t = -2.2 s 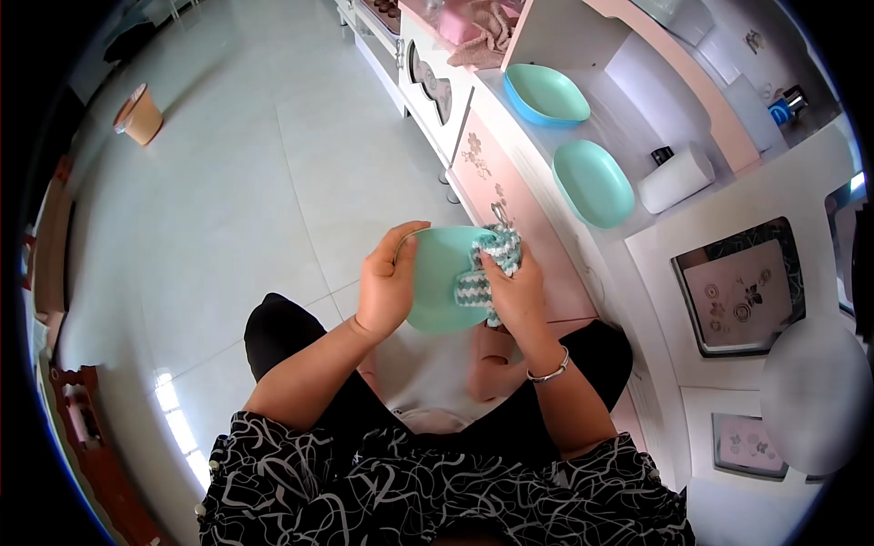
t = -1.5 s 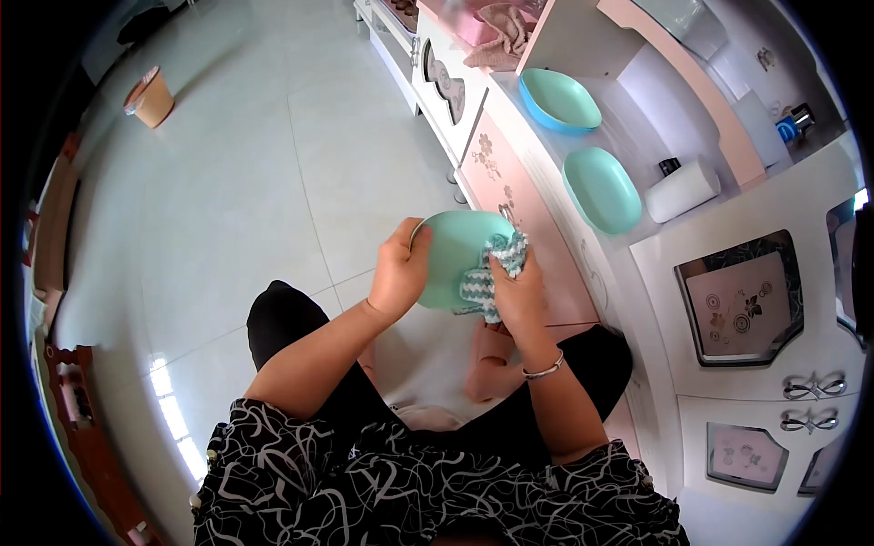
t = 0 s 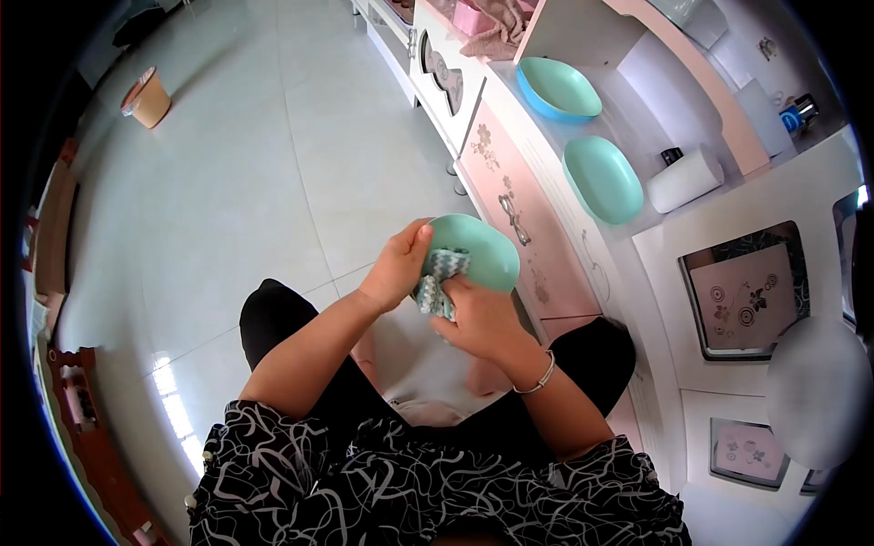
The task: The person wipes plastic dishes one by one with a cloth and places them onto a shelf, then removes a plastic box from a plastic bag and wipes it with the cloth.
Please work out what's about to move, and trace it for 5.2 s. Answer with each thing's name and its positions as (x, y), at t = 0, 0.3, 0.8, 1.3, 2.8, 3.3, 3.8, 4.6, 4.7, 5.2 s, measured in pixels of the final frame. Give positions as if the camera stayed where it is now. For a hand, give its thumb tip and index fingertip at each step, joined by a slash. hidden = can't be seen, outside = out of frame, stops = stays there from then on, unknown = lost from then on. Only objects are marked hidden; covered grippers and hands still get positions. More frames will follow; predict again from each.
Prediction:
mint green plastic dish: (474, 254) (452, 261) (485, 228) (538, 73) (560, 87) stops
mint green plastic dish: (602, 179) (602, 179) (602, 179) (602, 179) (579, 155) (446, 194) (462, 252) (416, 241) (426, 242) (477, 230)
green and white striped cloth: (441, 281) (523, 246) (538, 268) (519, 305) (510, 293) (447, 265) (524, 240) (445, 232) (449, 227) (529, 234)
left hand: (429, 223)/(440, 221) (418, 218)/(429, 220) (444, 226)/(441, 204) (482, 56)/(492, 63) (574, 174)/(565, 175) (450, 259)/(458, 242) (427, 219)/(432, 221) (401, 196)/(433, 200) (399, 196)/(430, 196) (431, 212)/(432, 191)
right hand: (436, 316)/(444, 292) (520, 256)/(537, 233) (540, 233)/(541, 229) (497, 292)/(518, 282) (497, 279)/(508, 274) (447, 279)/(448, 234) (526, 205)/(507, 207) (441, 285)/(437, 235) (454, 273)/(451, 228) (513, 243)/(520, 215)

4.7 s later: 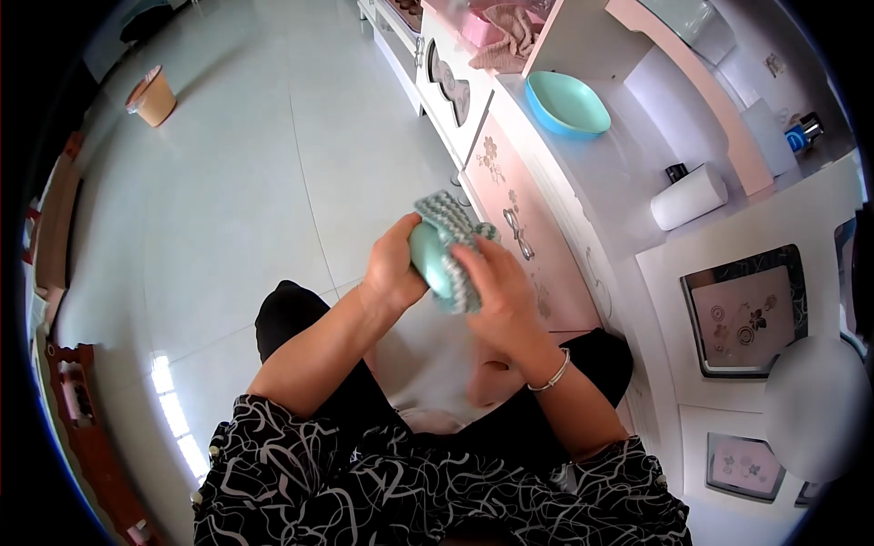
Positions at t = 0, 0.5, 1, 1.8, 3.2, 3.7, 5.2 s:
mint green plastic dish: (432, 257) (483, 248) (477, 254) (469, 230) (475, 254) (452, 265) (476, 309)
green and white striped cloth: (456, 246) (535, 254) (520, 256) (489, 294) (507, 285) (498, 311) (497, 278)
left hand: (407, 212)/(438, 212) (439, 232)/(441, 210) (426, 232)/(426, 225) (419, 200)/(434, 206) (431, 212)/(457, 218) (414, 201)/(455, 217) (460, 264)/(473, 253)
right hand: (460, 290)/(459, 247) (519, 263)/(527, 235) (514, 273)/(525, 237) (500, 256)/(498, 262) (512, 254)/(510, 244) (482, 295)/(490, 283) (498, 294)/(511, 246)

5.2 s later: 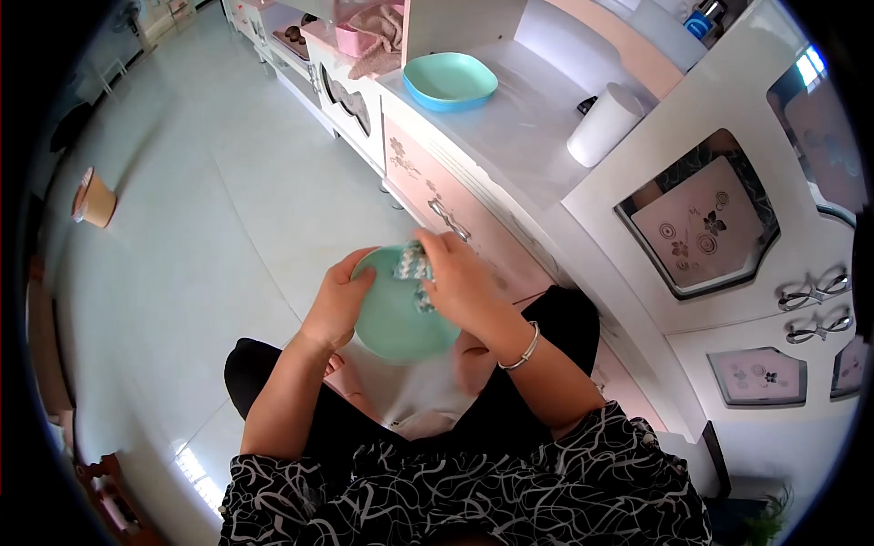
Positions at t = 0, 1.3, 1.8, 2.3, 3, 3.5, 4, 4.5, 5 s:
mint green plastic dish: (402, 306) (382, 193) (450, 66) stops
green and white striped cloth: (417, 270) (427, 290) (454, 120) (437, 134) (434, 113) (416, 134) (420, 138) (432, 151) (469, 156)
pink plastic box: (355, 35) (355, 35) (355, 35) (355, 35) (355, 35) (358, 30) (350, 22) outside (409, 85)
clear plastic bag: hidden (372, 2) (372, 2) (372, 2) (372, 2) outside outside outside (407, 92)
left hand: (375, 268)/(388, 254) (338, 138)/(350, 138) (380, 76)/(383, 70) (405, 62)/(401, 61) (334, 23)/(328, 13) (359, 41)/(320, 27) (341, 38)/(315, 22) (274, 26)/outside (340, 119)/(326, 33)
right hand: (424, 285)/(419, 235) (435, 290)/(425, 255) (444, 94)/(463, 82) (419, 112)/(439, 90) (416, 96)/(431, 85) (397, 120)/(410, 120) (398, 124)/(413, 124) (404, 135)/(421, 126) (456, 139)/(488, 96)

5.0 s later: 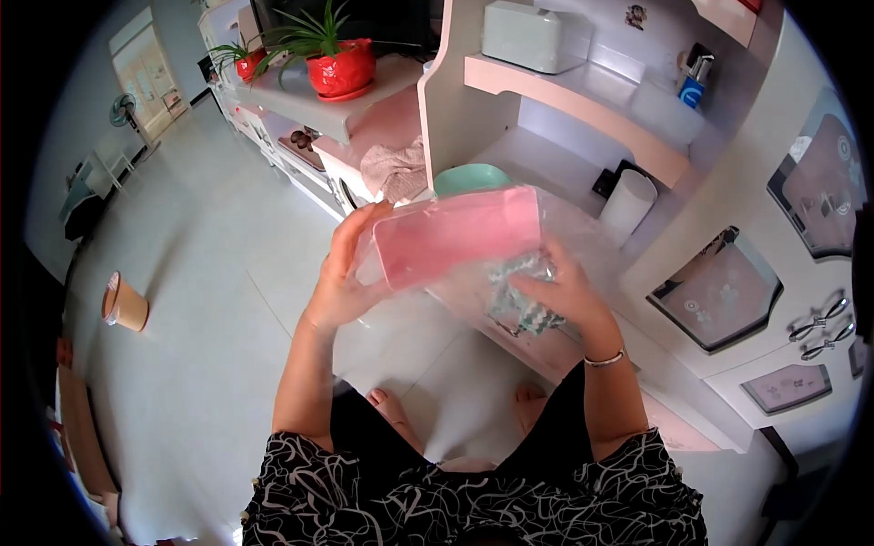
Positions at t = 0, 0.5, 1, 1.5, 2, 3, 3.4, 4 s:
green and white striped cloth: (523, 293) (567, 301) (566, 313) (581, 320) (522, 378) (492, 406) (515, 409) (568, 421)
pink plastic box: (457, 235) (515, 243) (519, 251) (462, 255) (413, 339) (446, 347) (468, 328) (523, 328)
clear plastic bag: (464, 253) (529, 240) (510, 272) (505, 224) (454, 327) (435, 343) (368, 322) (320, 184)
left hand: (407, 284)/(375, 206) (468, 296)/(453, 224) (468, 295)/(450, 231) (422, 294)/(404, 224) (392, 348)/(413, 295) (408, 340)/(397, 342) (323, 295)/(321, 311) (224, 256)/(241, 249)
right hand: (512, 284)/(527, 228) (566, 281)/(575, 243) (569, 285)/(582, 246) (598, 298)/(591, 289) (494, 327)/(476, 316) (454, 371)/(450, 375) (500, 365)/(490, 366) (581, 375)/(568, 363)

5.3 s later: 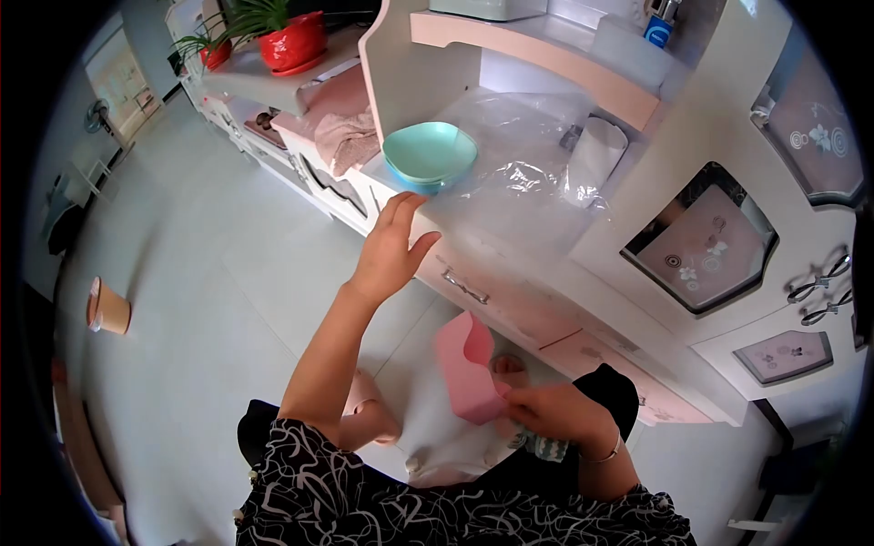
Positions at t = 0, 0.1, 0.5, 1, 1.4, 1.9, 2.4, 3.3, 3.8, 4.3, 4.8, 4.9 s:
green and white striped cloth: (544, 442) (537, 446) (507, 481) (385, 477) (406, 460) (519, 480) (388, 495) (415, 501) (444, 476) (470, 456) (411, 481) (400, 487)
pink plastic box: (468, 366) (467, 365) (434, 383) (400, 456) (400, 464) (375, 471) (394, 471) (382, 466) (378, 455) (404, 468) (389, 444) (409, 463)
left hand: (434, 232)/(423, 202) (422, 259)/(407, 225) (397, 367)/(443, 359) (364, 442)/(411, 422) (370, 457)/(407, 430) (339, 452)/(380, 446) (358, 462)/(390, 456) (379, 484)/(359, 430) (403, 475)/(340, 442) (345, 454)/(392, 443) (360, 454)/(401, 458) (375, 458)/(419, 465)
right hand: (507, 414)/(512, 411) (502, 411)/(505, 406) (463, 452)/(468, 447) (397, 497)/(396, 476) (421, 497)/(396, 485) (568, 475)/(545, 456) (391, 502)/(372, 477) (404, 501)/(401, 485) (426, 477)/(424, 455) (455, 459)/(447, 437) (401, 494)/(382, 480) (396, 480)/(380, 463)

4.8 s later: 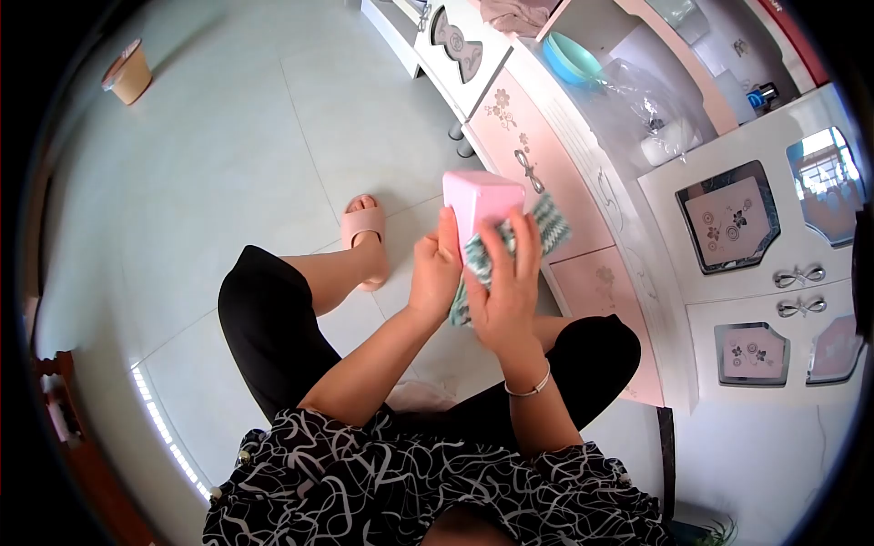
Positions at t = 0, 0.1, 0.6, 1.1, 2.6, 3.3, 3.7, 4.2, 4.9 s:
green and white striped cloth: (512, 243) (502, 241) (524, 225) (569, 255) (482, 306) (504, 284) (490, 313) (521, 328) (495, 270)
pink plastic box: (482, 213) (482, 248) (481, 244) (515, 260) (474, 251) (472, 257) (473, 272) (451, 257) (442, 235)
left hand: (446, 210)/(474, 241) (456, 223)/(480, 261) (464, 222)/(473, 249) (489, 250)/(466, 273) (467, 222)/(466, 207) (438, 206)/(476, 217) (472, 222)/(484, 225) (456, 207)/(461, 205) (430, 189)/(429, 186)
right hand: (473, 269)/(488, 225) (493, 237)/(516, 193) (518, 226)/(524, 195) (560, 226)/(550, 216) (467, 292)/(482, 271) (523, 264)/(521, 244) (493, 276)/(482, 251) (520, 312)/(500, 300) (478, 263)/(485, 256)

